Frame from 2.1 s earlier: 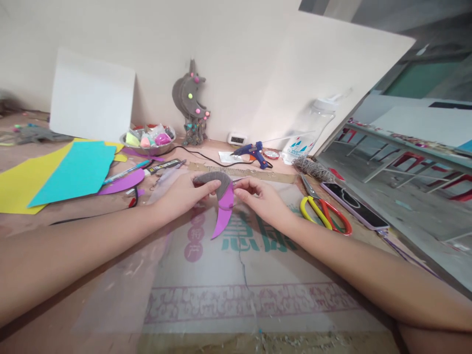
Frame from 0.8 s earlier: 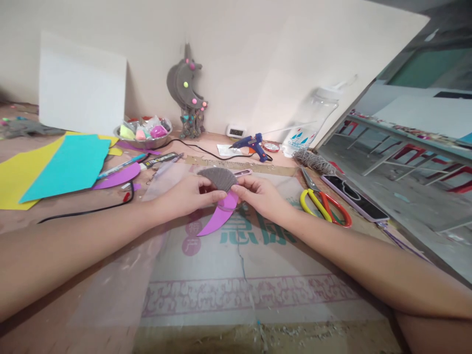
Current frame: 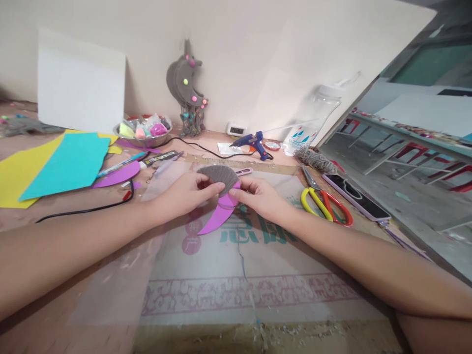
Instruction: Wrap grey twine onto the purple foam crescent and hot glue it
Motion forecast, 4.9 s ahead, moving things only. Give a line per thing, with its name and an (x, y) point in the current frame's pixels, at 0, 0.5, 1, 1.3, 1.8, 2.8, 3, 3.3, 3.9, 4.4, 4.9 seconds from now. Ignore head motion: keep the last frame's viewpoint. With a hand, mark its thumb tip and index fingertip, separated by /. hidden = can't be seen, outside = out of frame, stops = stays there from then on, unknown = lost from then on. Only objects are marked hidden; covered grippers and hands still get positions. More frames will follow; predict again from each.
purple foam crescent partly wrapped in grey twine: (227, 195) (228, 195) (230, 193) (231, 192) (233, 191) (223, 186) stops
blue hot glue gun: (251, 141) (251, 141) (251, 141) (251, 141) (251, 141) (251, 141) (251, 139) (252, 139) (272, 144) (253, 195) (248, 199)
left hand: (226, 186)/(216, 200) (226, 194)/(218, 202) (224, 193)/(216, 201) (224, 194)/(216, 200) (223, 185)/(218, 197) (221, 174)/(211, 188) (220, 174)/(210, 187) (220, 173)/(210, 187) (217, 171)/(207, 182) (218, 173)/(208, 185) (217, 175)/(209, 192)
right hand: (229, 192)/(230, 198) (229, 189)/(233, 197) (234, 182)/(239, 194) (237, 180)/(237, 187) (242, 174)/(243, 187) (266, 151)/(268, 142) (254, 152)/(257, 142) (251, 153)/(254, 149) (266, 163)/(265, 165) (246, 206)/(251, 206) (243, 208)/(255, 208)

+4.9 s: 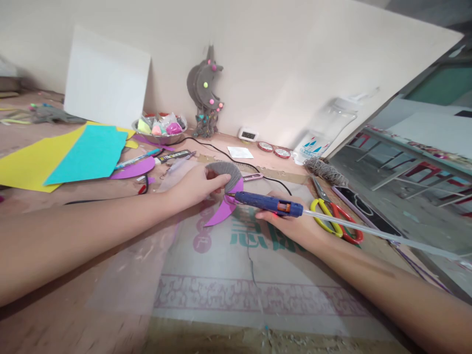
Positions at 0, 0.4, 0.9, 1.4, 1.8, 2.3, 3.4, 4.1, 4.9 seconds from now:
blue hot glue gun: (270, 205) (269, 205) (270, 205) (272, 203) (275, 202) (278, 198) (283, 193) (284, 191) (307, 166)
right hand: (255, 213)/(266, 214) (253, 213)/(266, 214) (254, 212)/(267, 214) (257, 211)/(270, 214) (259, 208)/(269, 211) (262, 204)/(267, 205) (268, 199)/(269, 200) (267, 196)/(268, 193) (290, 173)/(283, 182)

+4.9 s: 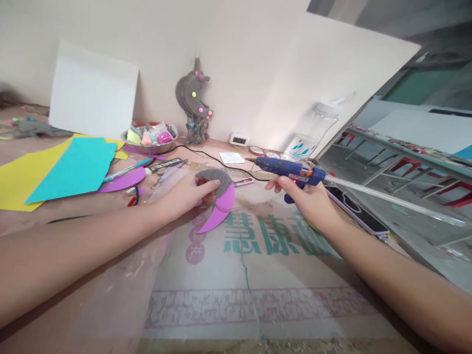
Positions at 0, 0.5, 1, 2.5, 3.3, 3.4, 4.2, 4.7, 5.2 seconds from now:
purple foam crescent partly wrapped in grey twine: (226, 196) (226, 195) (226, 195) (225, 201) (227, 204) (227, 204) (227, 204) (226, 206) (227, 208)
blue hot glue gun: (292, 170) (258, 149) hidden (255, 155) stops
left hand: (222, 184)/(213, 194) (223, 183)/(214, 196) (224, 181)/(215, 194) (224, 187)/(215, 201) (224, 191)/(216, 205) (224, 191)/(216, 205) (223, 191)/(216, 205) (224, 194)/(213, 206) (224, 195)/(214, 207)
right hand: (278, 177)/(272, 186) (255, 154)/(257, 155) unknown

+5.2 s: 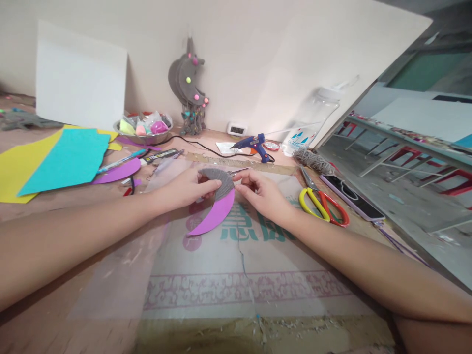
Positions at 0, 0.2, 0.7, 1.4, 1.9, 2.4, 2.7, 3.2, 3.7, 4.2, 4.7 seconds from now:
right hand: (237, 185)/(234, 181) (237, 185)/(234, 182) (240, 183)/(234, 182) (234, 193)/(231, 187) (240, 181)/(234, 183) (246, 175)/(240, 183) (240, 181)/(239, 180) (238, 186)/(233, 178) (238, 186)/(232, 180) (233, 189)/(231, 183) (241, 179)/(235, 177)

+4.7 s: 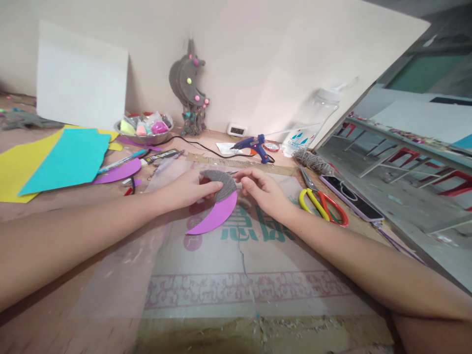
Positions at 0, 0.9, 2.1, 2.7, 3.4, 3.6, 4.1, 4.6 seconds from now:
right hand: (242, 179)/(235, 178) (246, 177)/(245, 184) (233, 194)/(229, 182) (234, 189)/(233, 193) (238, 183)/(233, 178) (253, 169)/(246, 166) (250, 171)/(247, 182) (245, 178)/(243, 179)

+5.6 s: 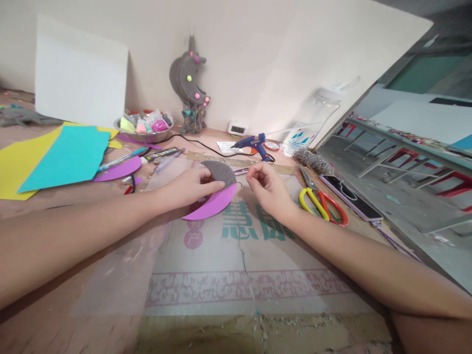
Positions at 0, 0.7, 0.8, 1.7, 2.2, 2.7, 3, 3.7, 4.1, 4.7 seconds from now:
right hand: (249, 178)/(249, 177) (250, 172)/(245, 181) (251, 171)/(244, 181) (245, 176)/(243, 183) (245, 176)/(241, 182) (245, 176)/(241, 170) (238, 183)/(241, 174) (238, 183)/(236, 184) (239, 182)/(237, 184) (234, 188)/(233, 185)

